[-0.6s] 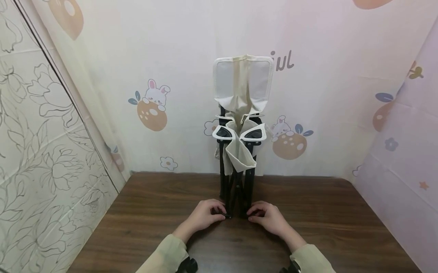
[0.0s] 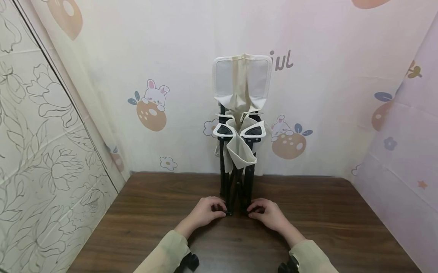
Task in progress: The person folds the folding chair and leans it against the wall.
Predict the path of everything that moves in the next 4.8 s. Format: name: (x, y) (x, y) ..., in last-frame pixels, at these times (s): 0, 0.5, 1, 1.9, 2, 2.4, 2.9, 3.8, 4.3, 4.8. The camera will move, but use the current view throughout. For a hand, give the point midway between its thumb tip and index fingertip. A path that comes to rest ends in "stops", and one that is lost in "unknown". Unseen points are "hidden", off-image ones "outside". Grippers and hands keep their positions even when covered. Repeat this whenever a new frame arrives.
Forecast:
beige and black folding chair: (240, 135) (239, 134) (239, 131) (239, 131) (239, 131) (239, 130) (239, 129) stops
left hand: (232, 214) (232, 212) (232, 209) (233, 209) (233, 208) (232, 207) (232, 205) (232, 202) stops
right hand: (256, 214) (256, 212) (256, 209) (256, 209) (256, 209) (256, 207) (255, 206) (254, 203) stops

